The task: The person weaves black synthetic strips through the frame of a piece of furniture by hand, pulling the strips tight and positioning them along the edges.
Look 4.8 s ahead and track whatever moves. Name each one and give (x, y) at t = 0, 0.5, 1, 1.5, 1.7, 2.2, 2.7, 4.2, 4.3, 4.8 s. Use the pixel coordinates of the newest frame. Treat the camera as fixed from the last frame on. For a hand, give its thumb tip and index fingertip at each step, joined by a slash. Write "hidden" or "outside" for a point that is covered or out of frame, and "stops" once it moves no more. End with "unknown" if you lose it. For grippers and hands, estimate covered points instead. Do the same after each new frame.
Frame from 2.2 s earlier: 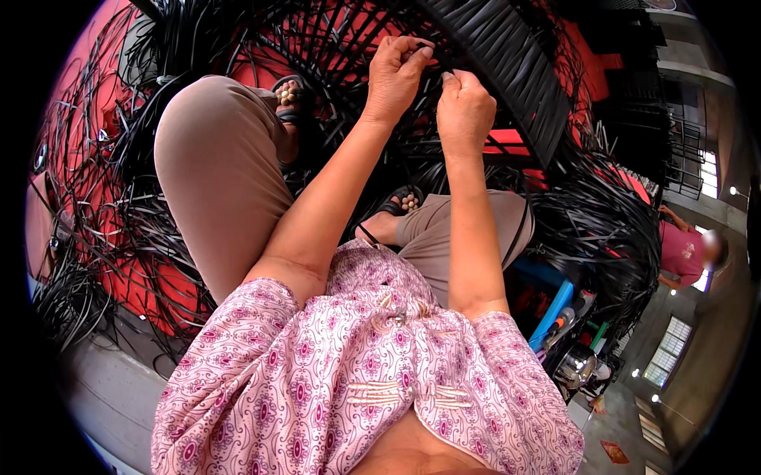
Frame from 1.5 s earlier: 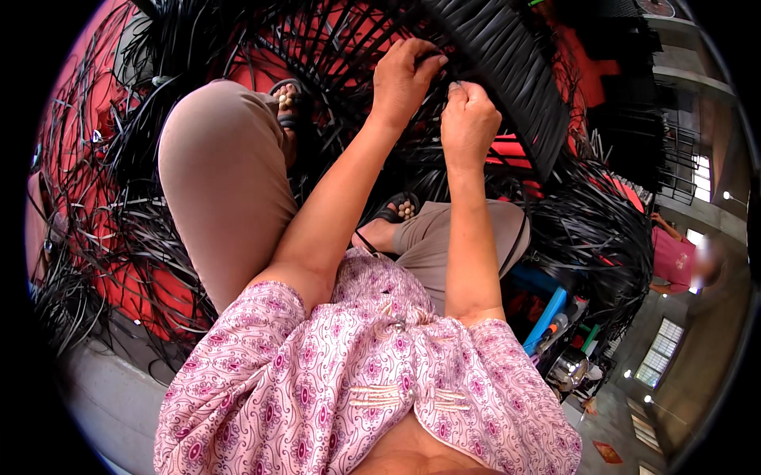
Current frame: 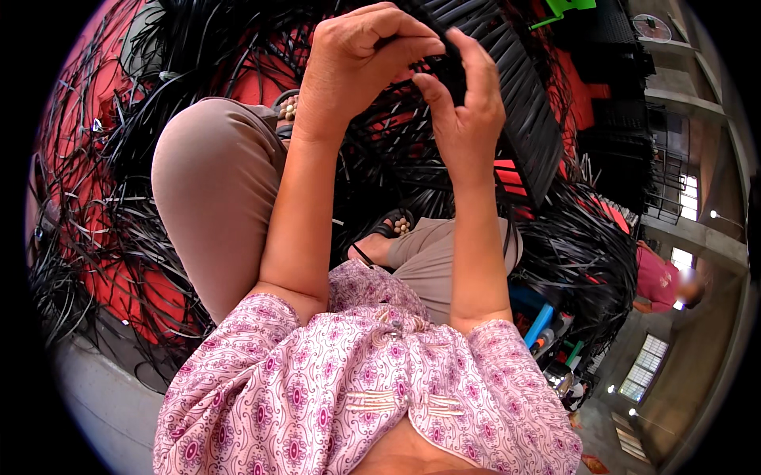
pair of black weaving strips: (438, 57) (433, 66) (433, 67) (431, 67) (429, 66) (421, 63) (420, 50) (400, 32) stops
left hand: (431, 44)/(432, 36) (418, 60)/(415, 45) (422, 63)/(416, 55) (410, 43)/(416, 54) (410, 43)/(415, 56) (408, 50)/(411, 55) (412, 33)/(406, 29) (398, 2)/outside stops
right hand: (426, 68)/(452, 42) (435, 81)/(433, 83) (439, 76)/(437, 79) (435, 81)/(435, 86) (431, 80)/(430, 84) (420, 69)/(423, 77) (418, 71)/(425, 65) (405, 68)/(416, 60) (407, 66)/(418, 57) (403, 65)/(415, 51)

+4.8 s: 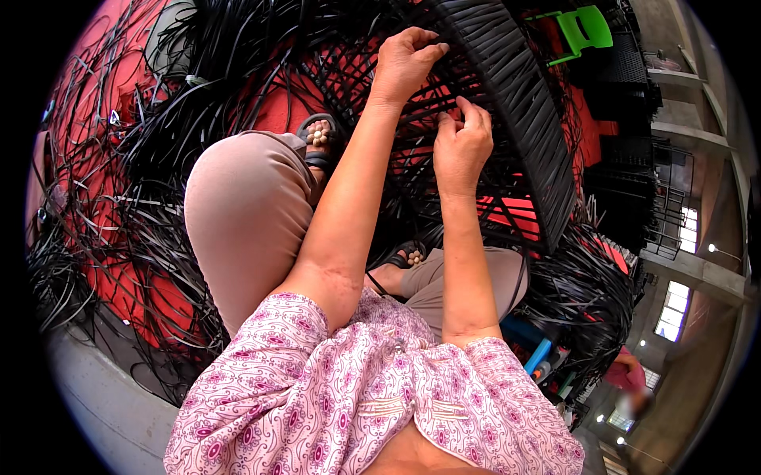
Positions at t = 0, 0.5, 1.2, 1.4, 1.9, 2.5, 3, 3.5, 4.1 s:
pair of black weaving strips: (449, 78) (447, 76) (416, 48) (399, 21) (435, 34) (432, 52) (429, 32) (422, 25) (404, 18)
left hand: (448, 46)/(438, 40) (443, 41)/(444, 43) (387, 28)/(395, 17) (386, 8)/outside (415, 31)/(417, 21) (445, 26)/(436, 29) (412, 24)/(414, 17) (413, 13)/(419, 17) (388, 6)/outside
right hand: (445, 116)/(458, 102) (437, 117)/(455, 103) (441, 79)/(452, 69) (397, 32)/(410, 8) (432, 47)/(431, 42) (429, 60)/(432, 56) (432, 42)/(437, 43) (431, 35)/(433, 51) (401, 27)/(414, 28)

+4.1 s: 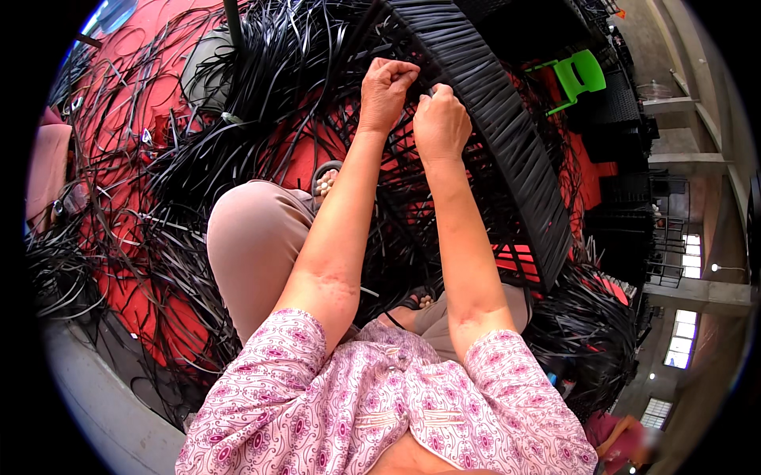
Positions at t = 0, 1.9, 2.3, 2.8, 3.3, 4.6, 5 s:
pair of black weaving strips: (426, 85) (415, 69) (408, 65) (375, 30) (380, 11) (377, 16) (356, 13)
left hand: (412, 73)/(413, 68) (415, 49)/(404, 42) (402, 47)/(401, 43) (357, 3)/outside (367, 7)/(369, 3) (370, 10)/(368, 12) outside
right hand: (424, 94)/(434, 95) (414, 93)/(425, 86) (410, 93)/(424, 86) (417, 77)/(433, 73) (396, 10)/(396, 17) (382, 26)/(396, 20) (441, 105)/(481, 71)

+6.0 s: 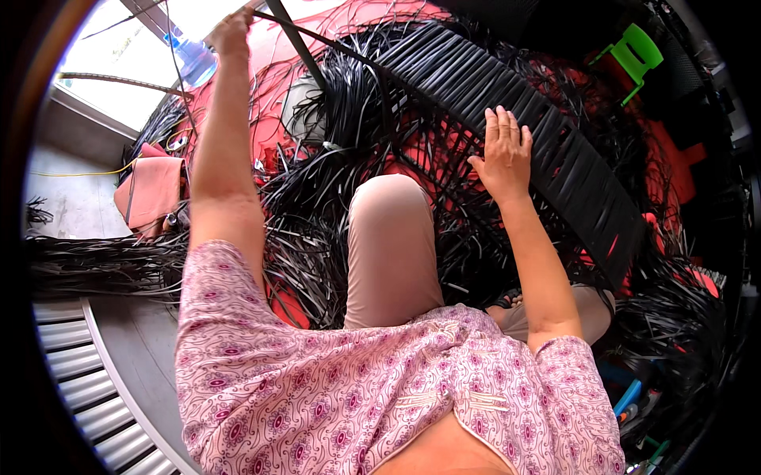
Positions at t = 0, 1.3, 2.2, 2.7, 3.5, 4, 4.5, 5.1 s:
black woven furniture frame: (505, 160) (505, 160) (505, 160) (505, 160) (505, 160) (487, 140) (519, 152) (540, 162)
pair of black weaving strips: (321, 39) (374, 63) (362, 49) (366, 62) (370, 54) (376, 71) (434, 89) (459, 100)
left hand: (243, 13)/(246, 14) (366, 52)/(361, 61) (327, 30)/(338, 36) (362, 63)/(371, 51) (373, 39)/(377, 41) (352, 87)/(357, 91) (383, 129)/(386, 131) (389, 131)/(391, 139)
right hand: (473, 157)/(490, 111) (473, 147)/(492, 107) (473, 146)/(489, 106) (478, 136)/(488, 104) (380, 49)/(392, 42) (384, 49)/(395, 57) (482, 32)/(501, 48) (550, 53)/(583, 73)

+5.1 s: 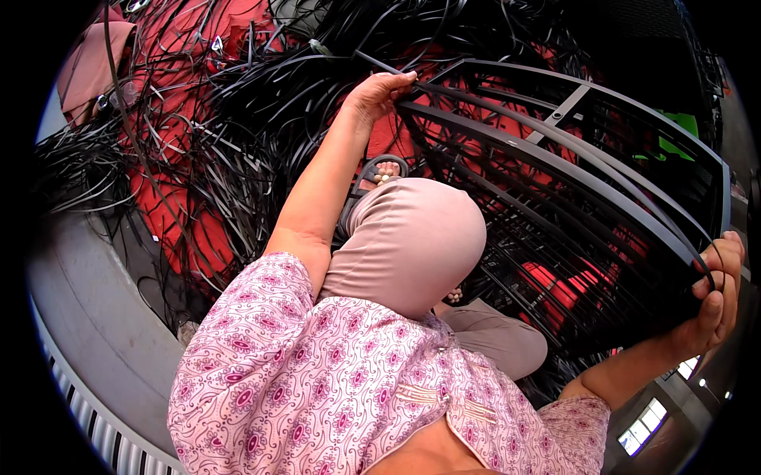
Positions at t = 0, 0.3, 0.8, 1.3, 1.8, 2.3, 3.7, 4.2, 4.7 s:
black woven furniture frame: (565, 214) (564, 211) (568, 206) (556, 198) (559, 199) (553, 196) (540, 195) (549, 207) (557, 219)
pair of black weaving strips: (565, 137) (558, 122) (539, 94) (528, 35) (523, 21) (600, 133) (646, 130) (605, 126) (627, 160)
left hand: (415, 70)/(413, 81) (395, 62)/(389, 78) (351, 18)/(356, 33) outside outside outside (585, 71)/(579, 86) (433, 8)/(447, 26) (419, 34)/(421, 40)
right hand: (713, 293)/(702, 299) (716, 299)/(703, 300) (690, 299)/(694, 288) (646, 299)/(675, 298) (646, 306)/(673, 313) (658, 255)/(689, 258) (656, 224)/(667, 215) unknown

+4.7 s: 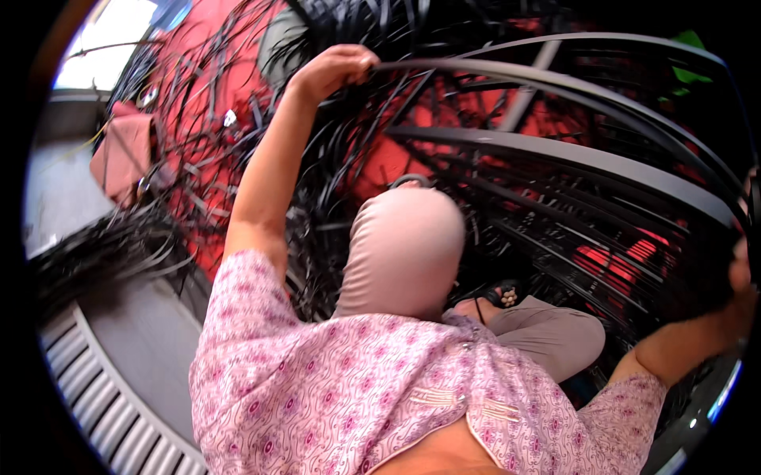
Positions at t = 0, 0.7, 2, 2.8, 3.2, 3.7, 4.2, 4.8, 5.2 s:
black woven furniture frame: (583, 190) (532, 183) stops
pair of black weaving strips: (583, 89) (314, 36) (297, 93) (361, 63) (326, 65) (318, 71) (300, 72) (280, 74) (273, 66)
left hand: (363, 63)/(372, 67) (343, 72)/(346, 50) (308, 105)/(303, 98) (336, 45)/(339, 35) (297, 59)/(317, 48) (298, 56)/(321, 50) (457, 84)/(461, 81) (262, 64)/(272, 59) (259, 58)/(268, 53)
right hand: (698, 225)/(703, 172) (314, 68)/(318, 49) (320, 107)/(337, 63) (377, 86)/(388, 71) (342, 107)/(355, 97) (317, 109)/(333, 95) (584, 332)/(586, 321) (605, 331)/(597, 313) (613, 309)/(606, 298)

